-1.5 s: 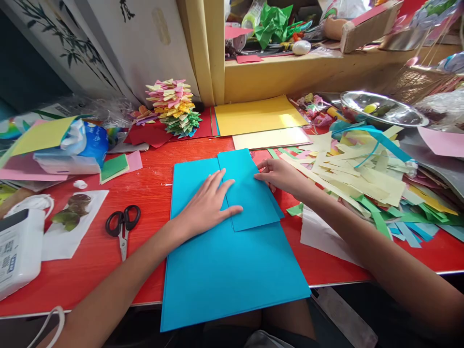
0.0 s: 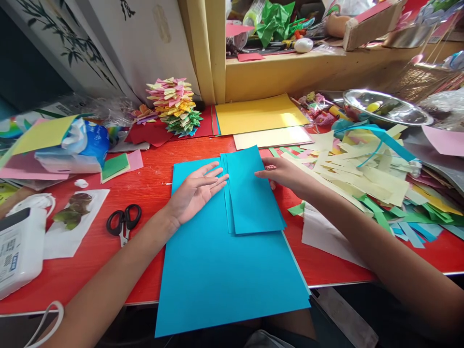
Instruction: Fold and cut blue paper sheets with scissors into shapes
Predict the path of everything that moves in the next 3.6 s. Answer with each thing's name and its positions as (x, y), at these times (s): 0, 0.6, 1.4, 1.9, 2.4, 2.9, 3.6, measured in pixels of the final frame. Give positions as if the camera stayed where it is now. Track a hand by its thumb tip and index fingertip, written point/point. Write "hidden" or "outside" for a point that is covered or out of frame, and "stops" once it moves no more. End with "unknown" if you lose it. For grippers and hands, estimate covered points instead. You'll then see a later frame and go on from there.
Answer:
stack of small blue paper rectangles: (253, 191) (252, 194) (259, 158) (238, 149) (230, 161) (230, 159) (228, 157)
left hand: (220, 176)/(219, 160) (223, 180)/(225, 163) (241, 197)/(230, 161) (196, 160)/(185, 140) (192, 163)/(182, 146) (198, 163)/(192, 150) (192, 162)/(188, 158)
right hand: (255, 174)/(253, 170) (255, 167)/(253, 165) (273, 149)/(275, 149) (277, 144)/(280, 131) (262, 156)/(270, 135) (268, 152)/(269, 149) (267, 153)/(266, 148)

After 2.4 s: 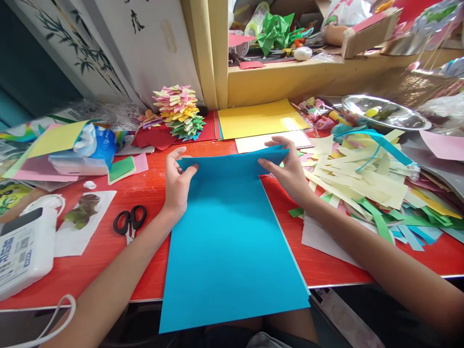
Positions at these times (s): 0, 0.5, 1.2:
left hand: (196, 166)/(186, 150) (201, 167)/(196, 154) (195, 165)/(192, 162)
right hand: (262, 160)/(271, 140) (268, 156)/(270, 153) (267, 157)/(267, 152)

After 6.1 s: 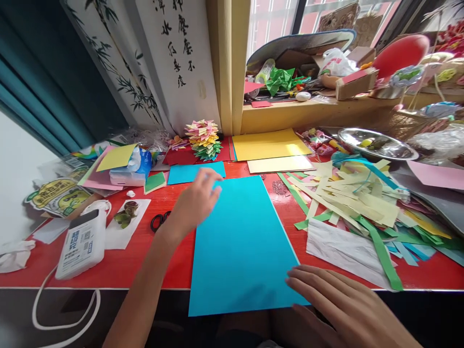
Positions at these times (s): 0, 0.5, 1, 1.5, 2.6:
large blue paper sheet: (239, 237) (239, 237) (242, 236) (241, 237) (235, 222)
left hand: (219, 192)/(226, 184) (231, 318)/(240, 276) (227, 288)/(234, 286) (194, 260)/(198, 261) (225, 207)/(220, 211)
right hand: (300, 313)/(283, 287) (287, 306)/(272, 277) (276, 308)/(261, 289) (285, 301)/(267, 290) (282, 292)/(271, 268)

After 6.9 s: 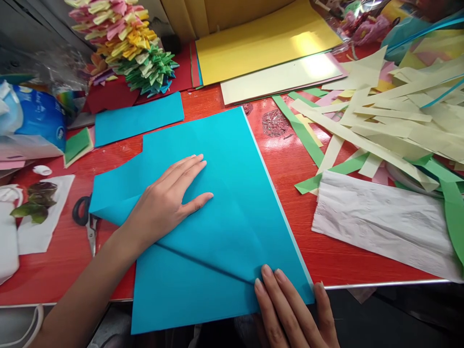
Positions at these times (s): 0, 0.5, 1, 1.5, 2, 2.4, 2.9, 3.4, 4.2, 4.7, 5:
large blue paper sheet: (205, 197) (204, 199) (203, 199) (204, 198) (202, 194) (203, 195) (204, 196) (206, 196) (191, 201) (194, 196) (199, 197)
left hand: (211, 197)/(210, 161) (214, 197)/(208, 159) (214, 197)/(209, 159) (214, 196)/(211, 160) (235, 265)/(254, 238) (244, 271)/(261, 242) (235, 262)/(253, 226) (217, 214)/(225, 176) (250, 290)/(252, 229) (147, 223)/(144, 187) (135, 213)/(132, 179)
right hand: (258, 317)/(246, 285) (255, 313)/(245, 287) (254, 311)/(245, 288) (256, 310)/(245, 287) (260, 311)/(248, 286) (262, 314)/(247, 287) (260, 313)/(246, 285) (258, 314)/(246, 284) (272, 326)/(249, 296) (274, 339)/(247, 298) (282, 341)/(255, 300)

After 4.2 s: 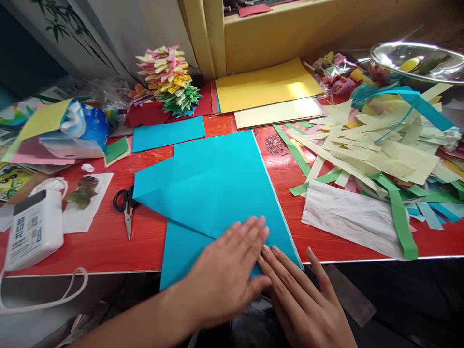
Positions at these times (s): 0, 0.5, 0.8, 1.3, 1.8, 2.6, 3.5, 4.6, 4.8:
large blue paper sheet: (218, 191) (215, 192) (217, 194) (214, 199) (204, 204) (204, 204) (204, 204) (193, 174) (193, 161)
black-handled scissors: (127, 209) (127, 209) (127, 209) hidden hidden (246, 261) (297, 220) (353, 225) (361, 216)
left hand: (256, 260)/(258, 216) (175, 211)/(176, 183) (166, 203)/(166, 177) (128, 193)/(122, 166) unknown
right hand: (272, 284)/(256, 261) (273, 291)/(254, 262) (279, 294)/(260, 265) (286, 298)/(269, 267) (314, 307)/(291, 280) (302, 301)/(282, 280) (278, 240)/(288, 239) (332, 247)/(328, 255) (335, 252)/(323, 246)

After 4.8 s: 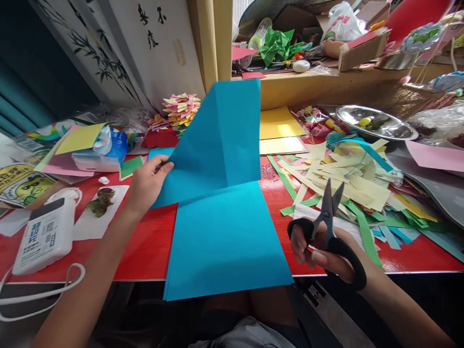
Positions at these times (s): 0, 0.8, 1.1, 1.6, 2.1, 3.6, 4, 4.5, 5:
large blue paper sheet: (203, 182) (208, 142) (208, 125) (217, 121) (218, 116) (217, 119) (216, 120) (222, 122) (221, 123)
black-handled scissors: (326, 230) (262, 192) (259, 197) (259, 197) (260, 196) (258, 196) stops
right hand: (305, 251)/(302, 252) (250, 200)/(265, 213) (247, 206)/(264, 213) (249, 204)/(264, 213) (252, 205)/(265, 214) (250, 202)/(265, 215) (246, 206)/(264, 214) stops

